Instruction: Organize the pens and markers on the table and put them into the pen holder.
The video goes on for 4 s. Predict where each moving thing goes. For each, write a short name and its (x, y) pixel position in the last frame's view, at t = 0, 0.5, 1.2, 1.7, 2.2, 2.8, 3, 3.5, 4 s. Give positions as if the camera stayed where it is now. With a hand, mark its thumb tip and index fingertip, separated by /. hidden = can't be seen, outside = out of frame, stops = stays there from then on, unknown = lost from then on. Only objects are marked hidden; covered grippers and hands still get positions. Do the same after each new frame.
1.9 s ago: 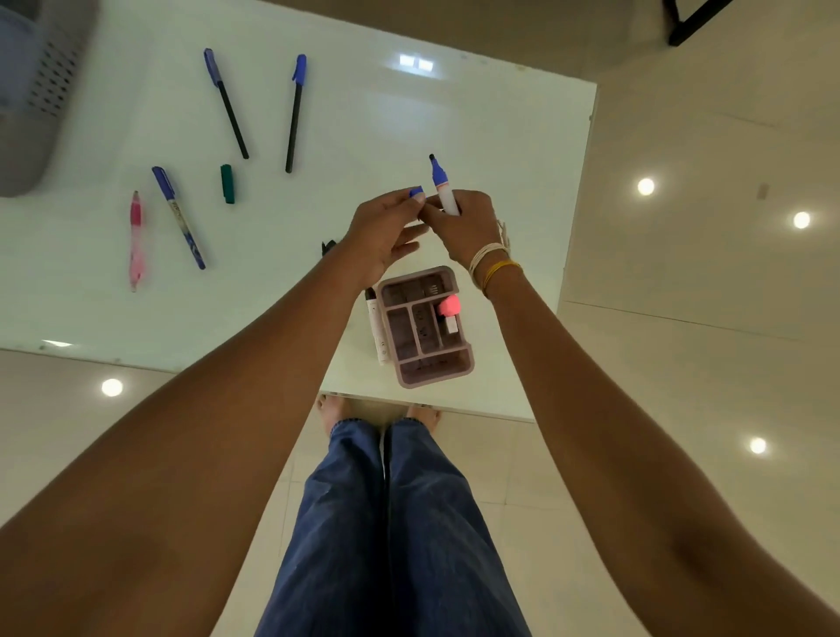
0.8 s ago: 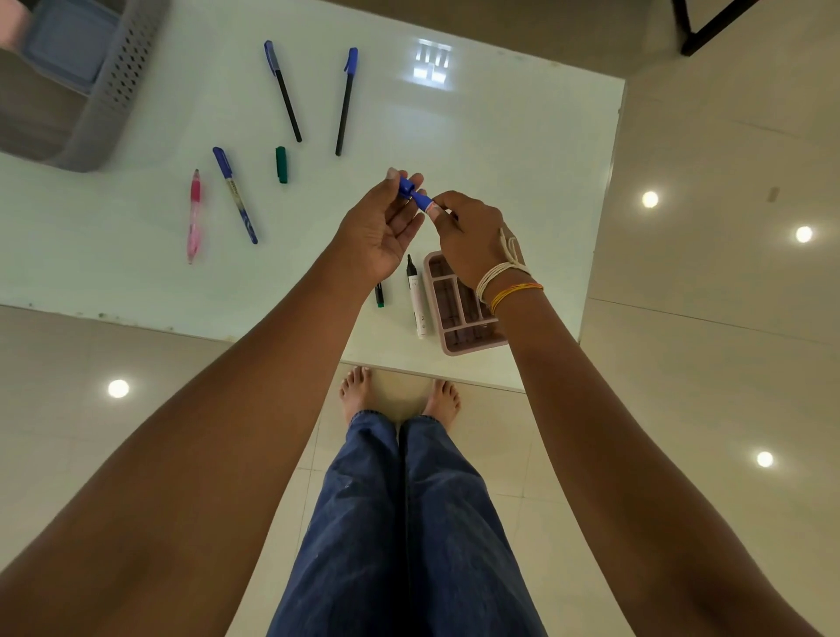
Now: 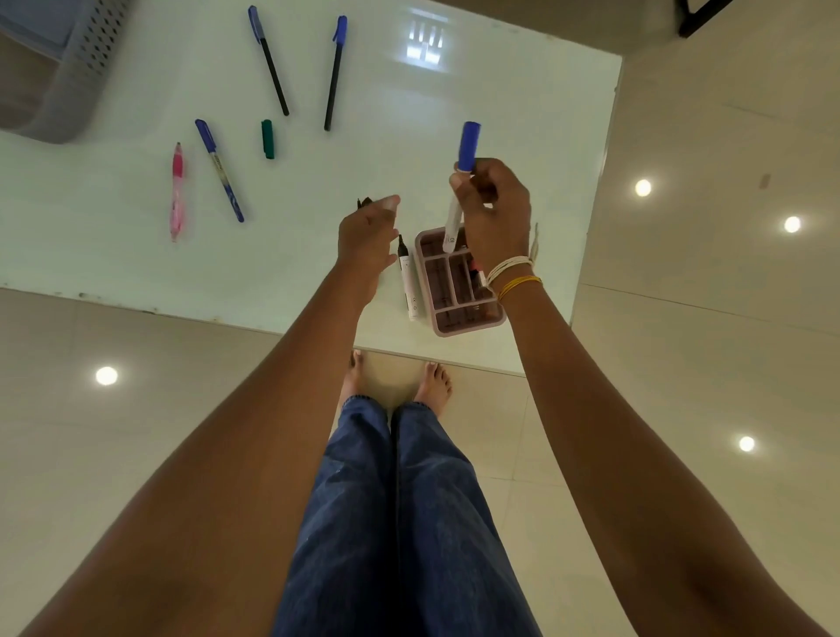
white marker with blue tip: (458, 197) (452, 238) (446, 226) stops
blue marker cap: (469, 144) (470, 232) (482, 228) stops
white marker with black tip: (407, 278) (407, 278) (354, 242) (341, 235) (349, 236) (401, 202) (467, 191) (440, 248) (405, 111)
black marker cap: (366, 202) (366, 202) (371, 210) (362, 181) (361, 200) (423, 170) (506, 157) (453, 242) (420, 87)
left hand: (397, 207)/(399, 205) (388, 267)/(387, 270) (349, 261)/(347, 275) (339, 249)/(335, 258) (344, 250)/(343, 261) (389, 216)/(398, 223) (427, 205)/(424, 204) (426, 249)/(423, 236) (425, 252)/(421, 237)
right hand: (459, 182)/(461, 182) (457, 237)/(451, 217) (369, 198)/(369, 180) (360, 170)/(362, 168) (358, 187)/(357, 181) (410, 185)/(424, 161) (484, 175)/(507, 146) (462, 217)/(456, 222) (476, 212)/(486, 209)

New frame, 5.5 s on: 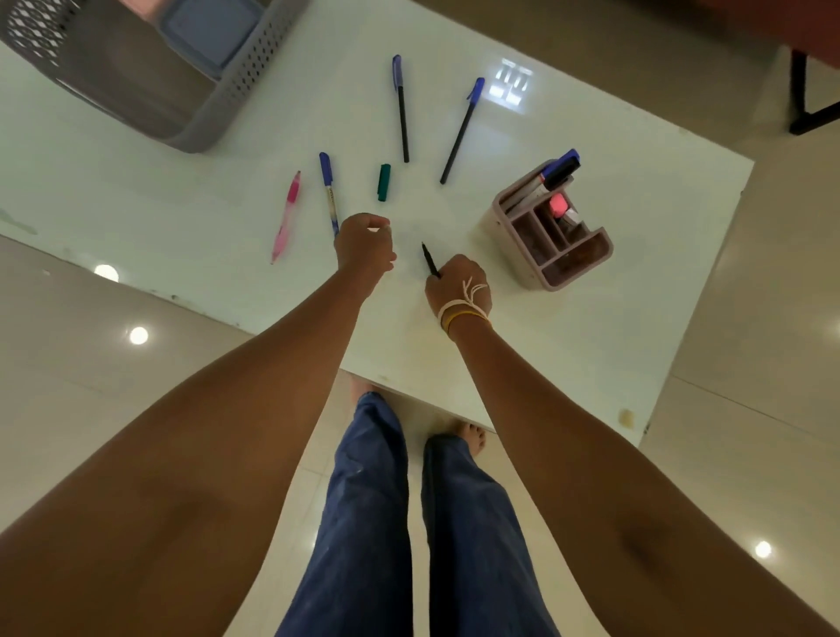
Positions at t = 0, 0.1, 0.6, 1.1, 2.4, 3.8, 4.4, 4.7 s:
thin black pen with green end: (434, 269) (425, 239) (399, 184) (392, 192) (542, 181) (526, 204) stops
green pen cap: (383, 183) (383, 183) (390, 158) (379, 167) (580, 153) (528, 187) stops
black pen with blue cap: (402, 109) (402, 109) (402, 109) (402, 109) (402, 109) (401, 96) (382, 171) (413, 206)
translucent blue pen cap: (396, 71) (396, 71) (396, 71) (396, 71) (396, 71) (399, 73) (378, 129) (420, 161)
black pen with blue cap: (462, 130) (462, 130) (462, 130) (462, 130) (462, 130) (416, 88) (390, 158) (428, 209)
left hand: (384, 224)/(384, 220) (376, 203)/(373, 201) (394, 156)/(383, 148) (381, 169)/(383, 157) (493, 212)/(497, 194) (376, 179)/(379, 166) (391, 152)/(396, 157) (437, 200)/(446, 201)
right hand: (438, 274)/(446, 271) (430, 245)/(438, 246) (411, 211)/(415, 212) (404, 209)/(411, 210) (556, 171)/(563, 175) (414, 106)/(425, 109) (382, 182)/(381, 197) (440, 194)/(450, 188)

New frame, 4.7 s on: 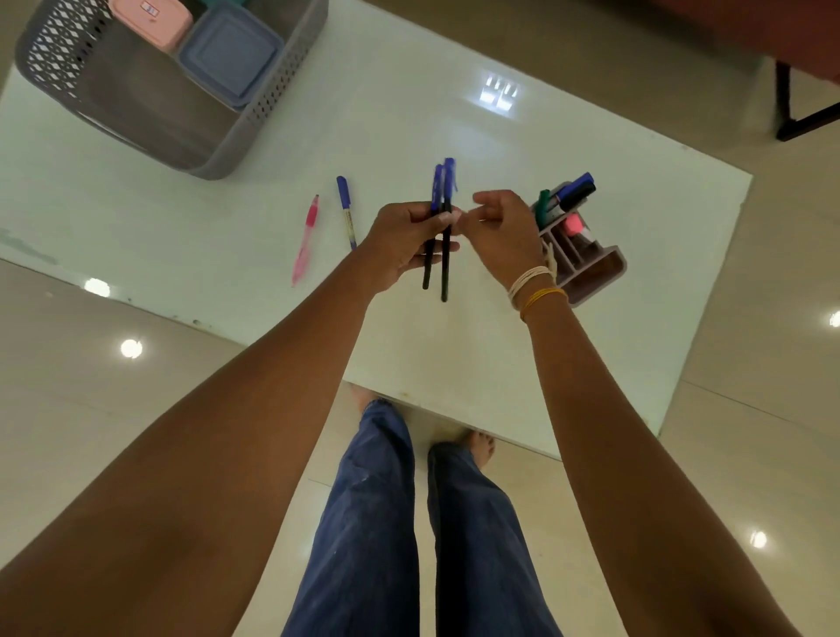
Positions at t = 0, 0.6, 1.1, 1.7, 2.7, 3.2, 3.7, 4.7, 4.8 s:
black pen with blue cap: (432, 227) (516, 283) (438, 257) (418, 263) (475, 222) (476, 213) (486, 199) (613, 227) (613, 231)
translucent blue pen cap: (437, 184) (651, 193) (610, 216) (630, 193) (543, 173) (540, 165) (523, 165) (665, 198) (661, 201)
black pen with blue cap: (446, 230) (615, 232) (585, 246) (599, 229) (588, 186) (590, 182) (576, 195) (551, 217) (551, 217)
left hand: (456, 222)/(464, 222) (537, 263)/(527, 251) (450, 283)/(435, 264) (409, 286)/(393, 276) (459, 244)/(458, 242) (452, 235)/(454, 233) (457, 225)/(458, 220) (525, 250)/(524, 251) (525, 259)/(529, 250)
right hand: (460, 217)/(467, 210) (626, 213)/(629, 206) (595, 227)/(595, 229) (614, 204)/(616, 205) (529, 180)/(530, 175) (531, 170)/(529, 169) (518, 171)/(516, 166) (638, 217)/(640, 207) (632, 221)/(634, 212)

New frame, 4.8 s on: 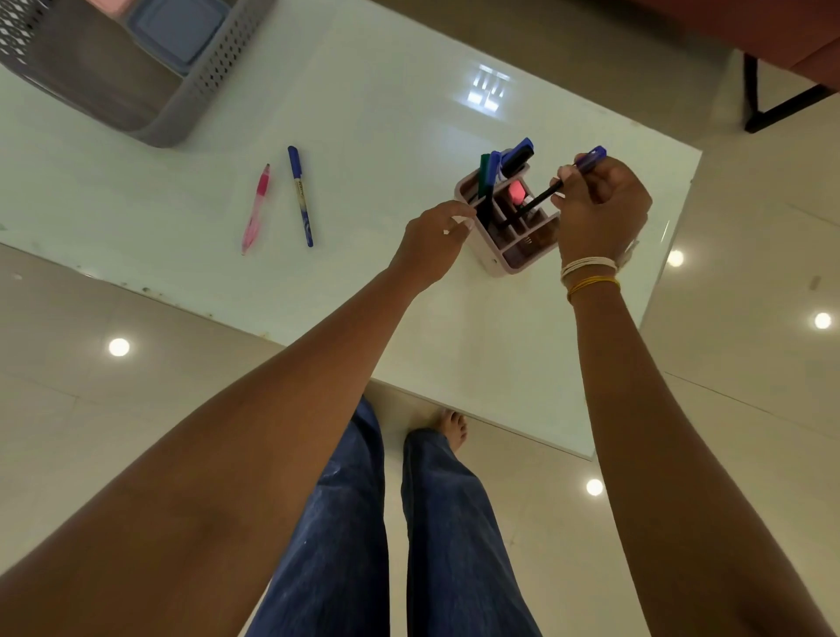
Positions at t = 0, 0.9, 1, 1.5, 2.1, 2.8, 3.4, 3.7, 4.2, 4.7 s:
black pen with blue cap: (549, 192) (493, 204) (491, 204) (478, 203) (486, 211) stops
translucent blue pen cap: (591, 159) (495, 193) (493, 194) (475, 199) (483, 202) stops
pink pen: (256, 208) (256, 208) (256, 208) (256, 208) (254, 196) (258, 201) (445, 184) (564, 186) (534, 168) (518, 187)
blue pen with patterned barrel: (301, 196) (301, 196) (301, 196) (301, 196) (298, 193) (361, 213) (462, 175) (592, 176) (550, 160) (530, 188)
left hand: (465, 221)/(472, 215) (450, 227)/(454, 219) (448, 227)/(451, 220) (429, 223)/(431, 216) (253, 210)/(262, 211) (259, 213)/(247, 214) (439, 204)/(444, 204) (478, 214)/(478, 231) (492, 235)/(483, 250) (485, 227)/(465, 229)
right hand: (563, 179)/(565, 170) (490, 208)/(492, 205) (487, 212)/(488, 206) (483, 211)/(485, 204) (283, 188)/(310, 180) (361, 211)/(359, 204) (451, 170)/(446, 181) (575, 174)/(560, 171) (532, 172)/(526, 155) (522, 207)/(518, 155)

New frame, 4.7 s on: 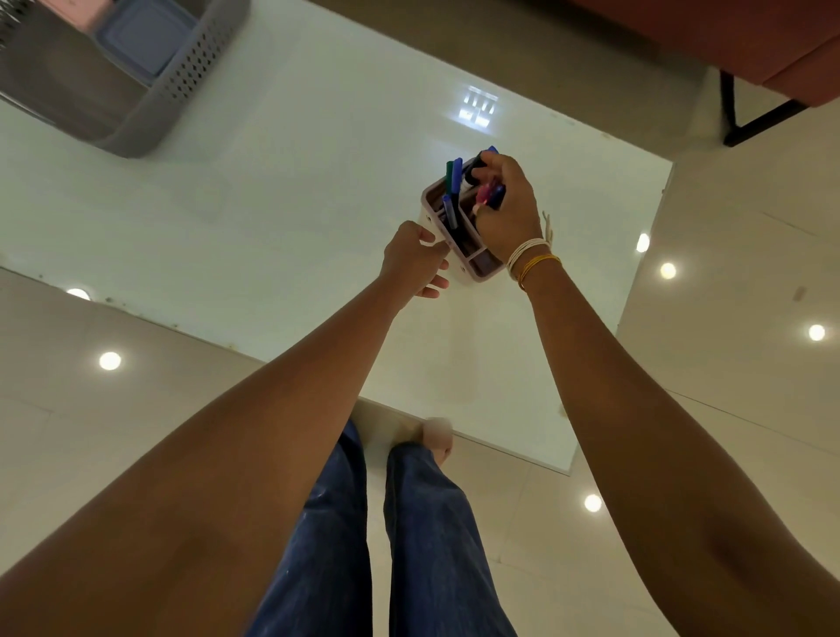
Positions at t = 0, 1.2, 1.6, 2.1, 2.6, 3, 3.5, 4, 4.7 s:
pink pen: (482, 197) (470, 182) (470, 182) (470, 182) (470, 182) (470, 182) hidden hidden hidden
blue pen with patterned barrel: (493, 198) (480, 184) (480, 184) (480, 184) (480, 184) (480, 184) hidden hidden hidden
gray plastic basket: (102, 55) (102, 55) (102, 55) (82, 8) (193, 72) (209, 73) stops
white marker with black tip: hidden hidden hidden hidden hidden hidden (146, 306) (146, 306) (172, 316)
left hand: (450, 237)/(431, 239) (154, 160)/(157, 175) outside outside (36, 148)/(38, 150) outside outside outside (95, 328)/(99, 329)
right hand: (486, 217)/(482, 166) (223, 165)/(180, 137) (96, 127)/(137, 123) (81, 123)/(106, 161) (209, 194)/(239, 196) (95, 189)/(132, 219) outside outside (176, 313)/(182, 306)

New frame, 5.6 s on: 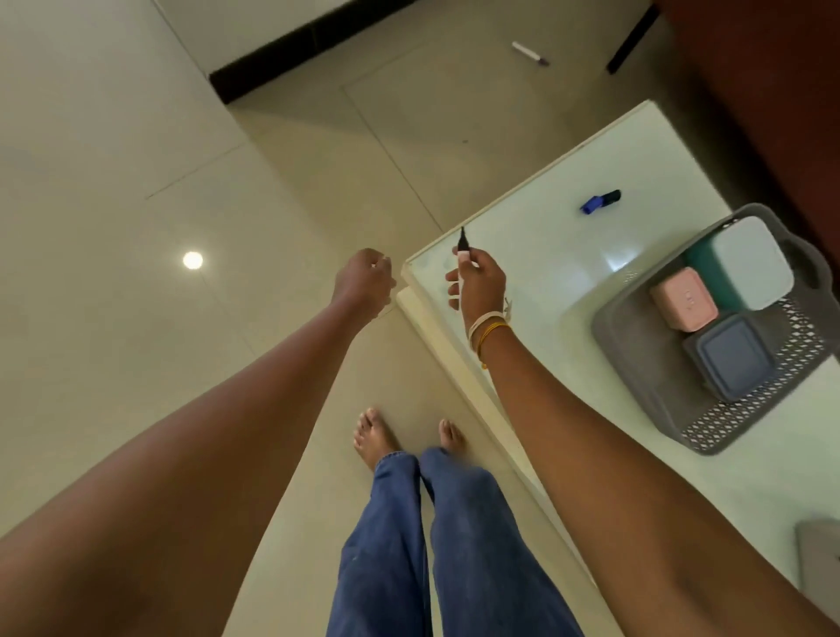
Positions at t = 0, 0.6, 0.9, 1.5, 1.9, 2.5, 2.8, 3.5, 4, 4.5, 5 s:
white marker with black tip: (463, 269) (629, 217) (623, 202) (627, 235) (609, 259) (567, 270) (569, 279) (636, 339) (833, 517) outside outside
black marker cap: (610, 197) (610, 197) (607, 199) (589, 239) (573, 252) (555, 241) (560, 263) (648, 301) outside outside outside
left hand: (378, 247)/(382, 265) (518, 257)/(518, 264) (542, 229)/(539, 239) (597, 231)/(591, 234) (574, 251)/(572, 257) (556, 230)/(569, 235) (565, 247)/(581, 253) (647, 283)/(667, 275) (830, 435)/(829, 437) outside/(839, 545) outside
right hand: (465, 257)/(452, 255) (622, 233)/(625, 210) (624, 212)/(618, 191) (588, 240)/(591, 237) (573, 252)/(585, 246) (567, 265)/(552, 278) (570, 272)/(554, 285) (648, 315)/(623, 327) outside/(836, 497) outside outside

